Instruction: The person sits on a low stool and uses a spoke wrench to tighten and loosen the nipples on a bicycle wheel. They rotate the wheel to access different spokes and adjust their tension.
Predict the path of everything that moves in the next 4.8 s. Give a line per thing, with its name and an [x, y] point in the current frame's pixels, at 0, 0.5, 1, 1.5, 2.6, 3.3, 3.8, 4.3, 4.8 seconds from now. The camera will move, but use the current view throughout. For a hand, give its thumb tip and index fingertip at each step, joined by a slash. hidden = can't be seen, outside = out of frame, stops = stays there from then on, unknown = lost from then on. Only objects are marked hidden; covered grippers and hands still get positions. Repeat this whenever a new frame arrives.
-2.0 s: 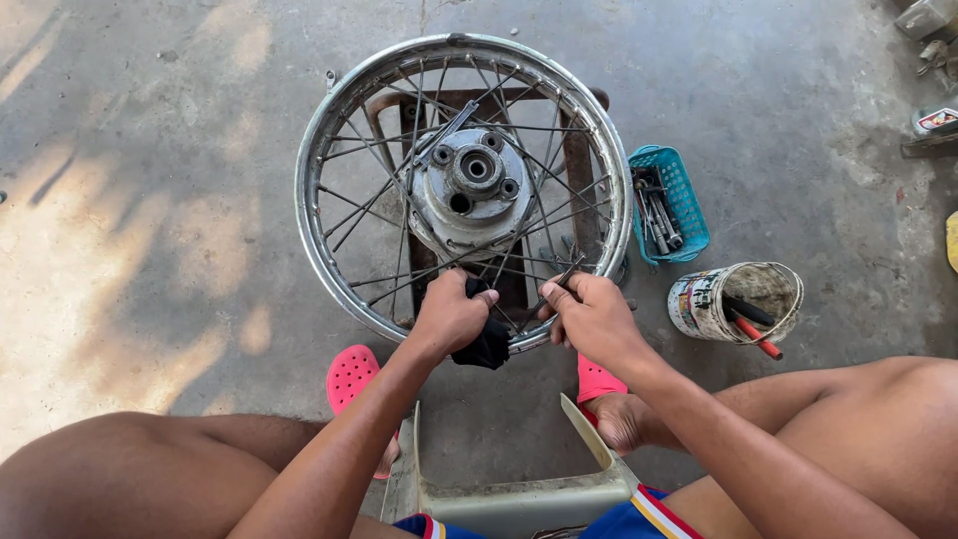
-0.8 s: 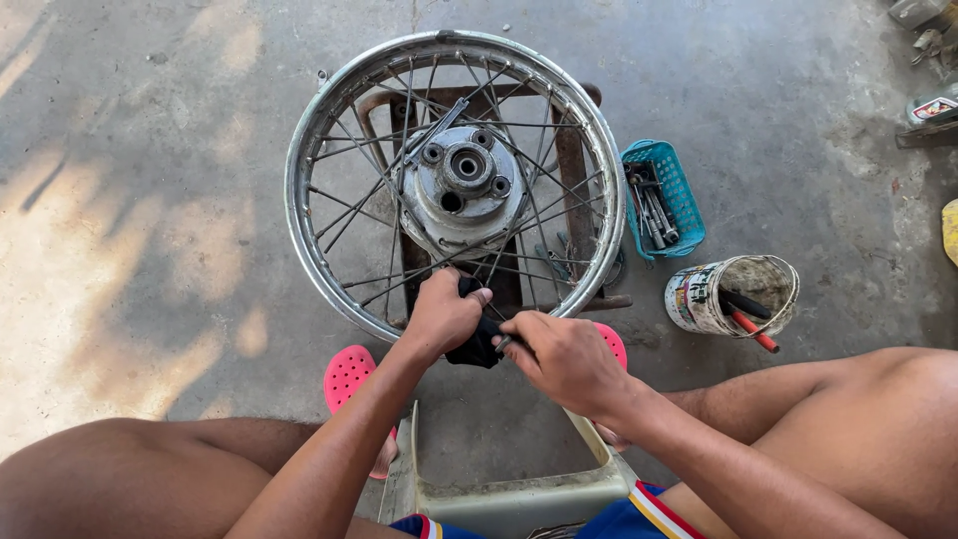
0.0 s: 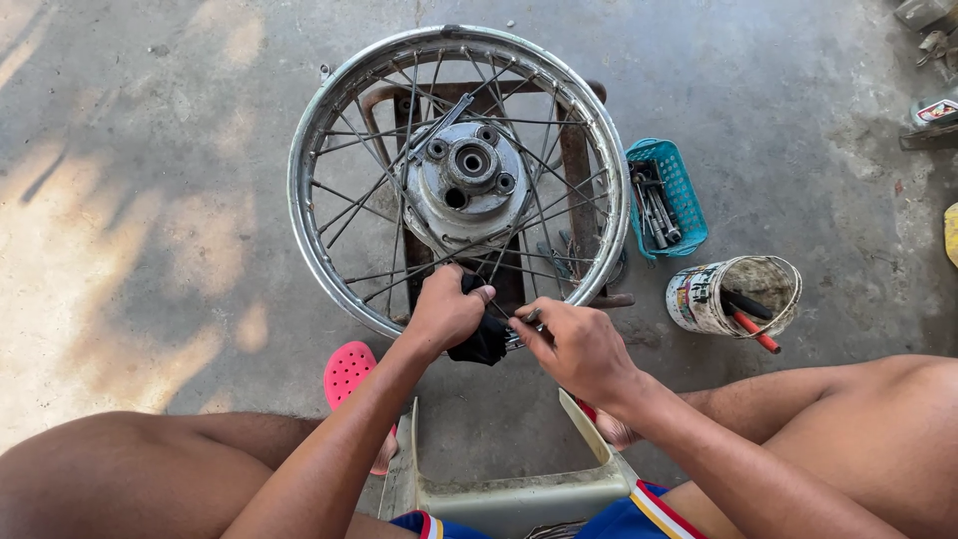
small metal spoke wrench: [528, 317] [490, 350] [560, 292] [549, 286] [554, 284] [531, 302] [555, 282] [490, 365] [558, 282]
right hand: [516, 321]/[520, 314] [494, 345]/[497, 339] [544, 295]/[535, 304] [534, 294]/[528, 302] [543, 293]/[535, 299] [516, 316]/[520, 311] [544, 291]/[538, 293] [499, 362]/[508, 353] [544, 292]/[538, 294]

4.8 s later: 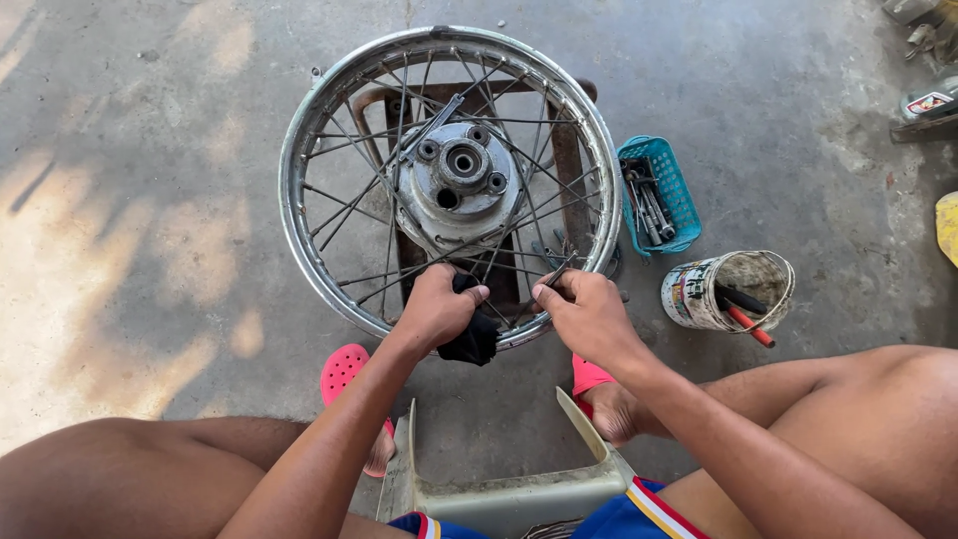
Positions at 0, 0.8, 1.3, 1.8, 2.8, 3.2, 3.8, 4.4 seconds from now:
small metal spoke wrench: [551, 280] [524, 330] [549, 283] [490, 347] [549, 283] [492, 364] [551, 280] [554, 282]
right hand: [537, 290]/[532, 292] [501, 331]/[509, 327] [535, 292]/[529, 293] [498, 348]/[501, 330] [530, 296]/[532, 309] [499, 361]/[505, 346] [539, 290]/[534, 299] [541, 294]/[537, 306]

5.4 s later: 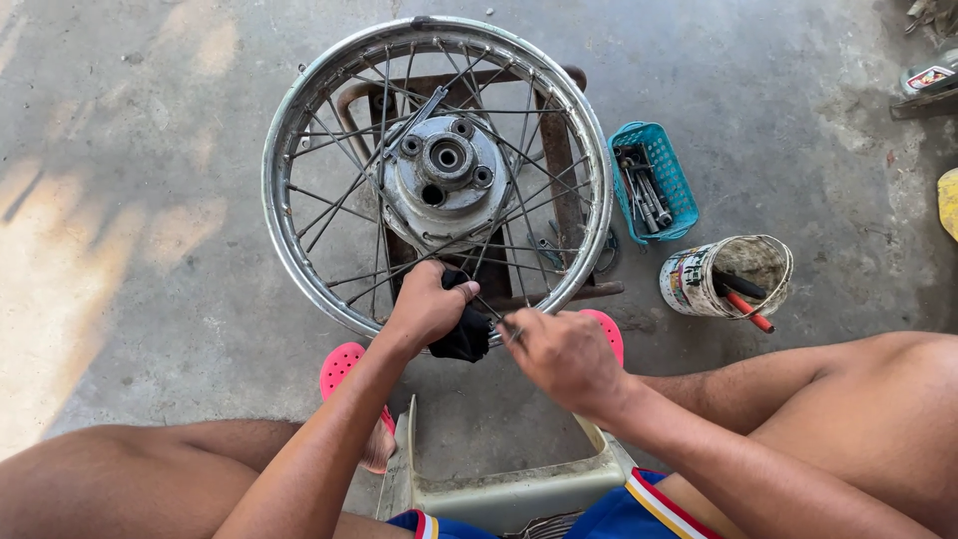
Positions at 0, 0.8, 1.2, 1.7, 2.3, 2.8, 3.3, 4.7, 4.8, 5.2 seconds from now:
small metal spoke wrench: [509, 328] [548, 274] [539, 277] [524, 311] [547, 262] [548, 271] [540, 275] [544, 276] [543, 278] [485, 366]
right hand: [505, 336]/[511, 323] [534, 288]/[527, 299] [525, 293]/[525, 304] [510, 319]/[517, 309] [528, 278]/[524, 292] [534, 286]/[529, 300] [526, 290]/[527, 302] [530, 293]/[525, 299] [527, 296]/[524, 303] [488, 363]/[496, 354]

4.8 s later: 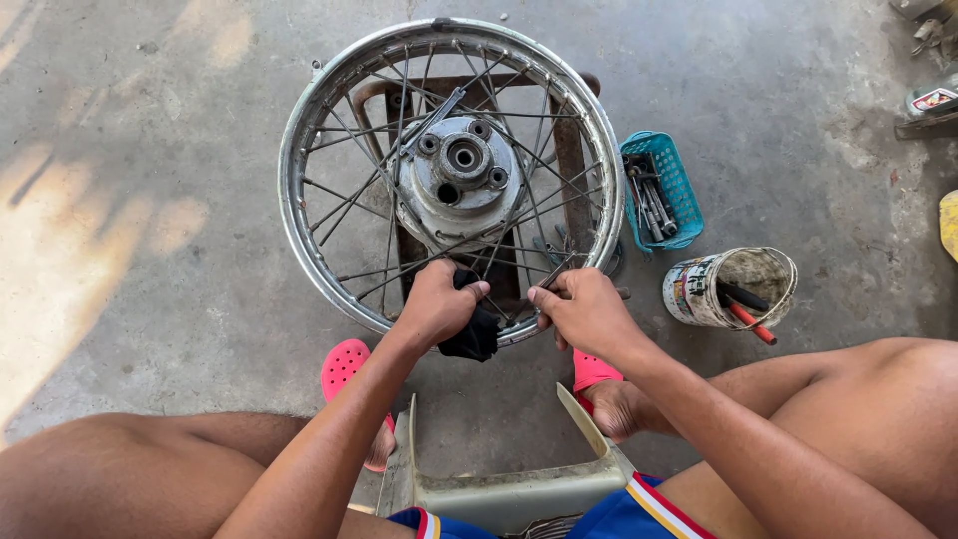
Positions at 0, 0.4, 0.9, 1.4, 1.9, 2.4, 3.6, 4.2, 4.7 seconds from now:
small metal spoke wrench: [552, 279] [493, 364] [557, 279] [538, 288] [486, 348] [552, 277] [554, 277] [519, 314] [559, 274]
left hand: [484, 278]/[473, 290] [483, 277]/[471, 291] [484, 277]/[472, 290] [483, 277]/[472, 290] [483, 281]/[459, 268] [484, 277]/[467, 274] [483, 276]/[473, 289] stops
right hand: [536, 296]/[533, 303] [495, 361]/[504, 352] [543, 296]/[536, 299] [520, 302]/[526, 311] [491, 346]/[505, 341] [537, 294]/[532, 303] [538, 293]/[536, 310] [503, 319]/[518, 317] [543, 290]/[538, 293]

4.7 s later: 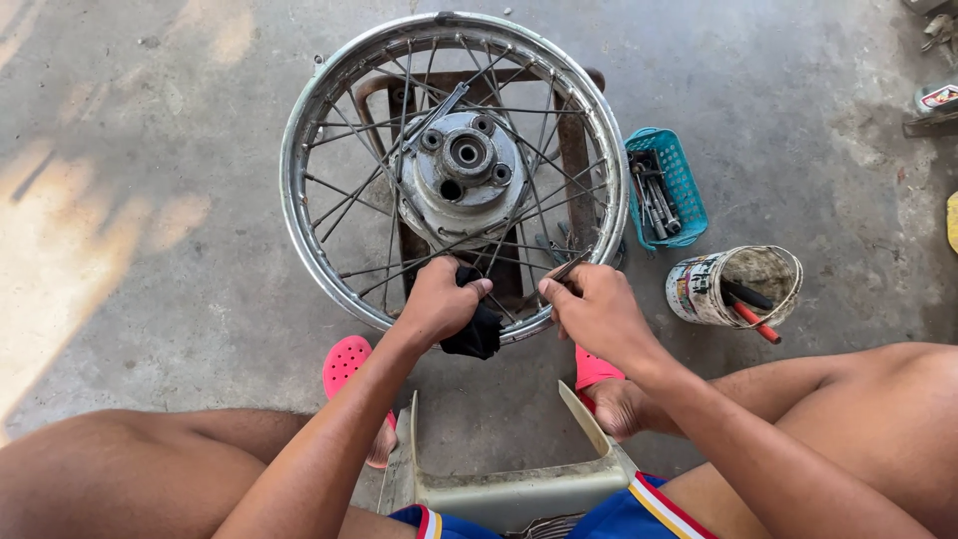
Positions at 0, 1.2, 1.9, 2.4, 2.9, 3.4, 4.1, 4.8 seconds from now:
small metal spoke wrench: [563, 271] [526, 319] [558, 280] [509, 345] [564, 277] [552, 280] [514, 338] [557, 275]
right hand: [546, 287]/[541, 290] [511, 322]/[522, 317] [545, 298]/[538, 300] [516, 350]/[514, 335] [548, 297]/[538, 298] [543, 289]/[539, 303] [512, 343]/[515, 328] [542, 295]/[537, 305]

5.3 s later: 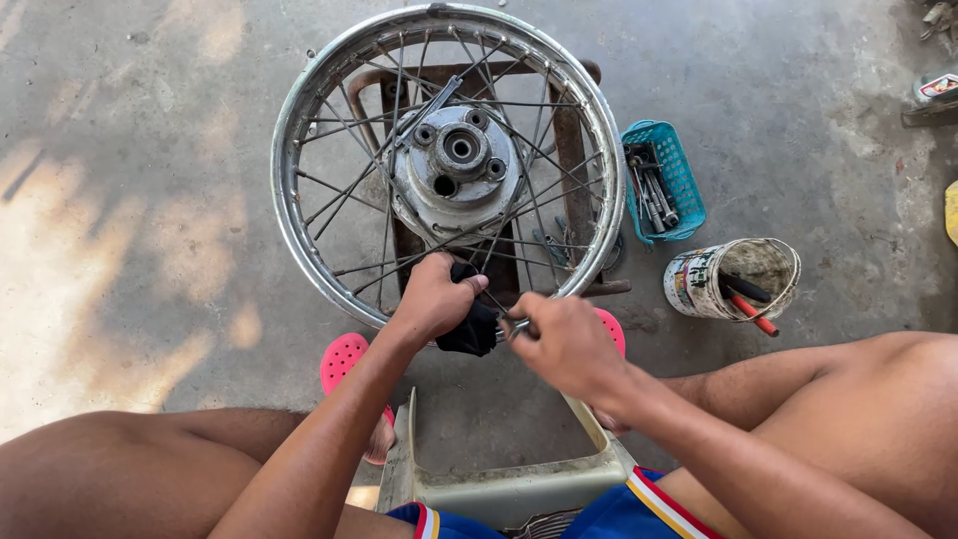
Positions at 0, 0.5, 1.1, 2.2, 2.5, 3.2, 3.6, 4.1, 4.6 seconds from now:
small metal spoke wrench: [516, 325] [556, 271] [541, 290] [552, 283] [496, 358] [558, 277] [540, 283] [521, 322] [555, 276]
right hand: [513, 332]/[508, 314] [542, 292]/[536, 294] [522, 307]/[525, 314] [531, 302]/[529, 306] [504, 354]/[510, 343] [543, 294]/[536, 296] [520, 300]/[524, 308] [505, 321]/[513, 317] [542, 292]/[535, 295]

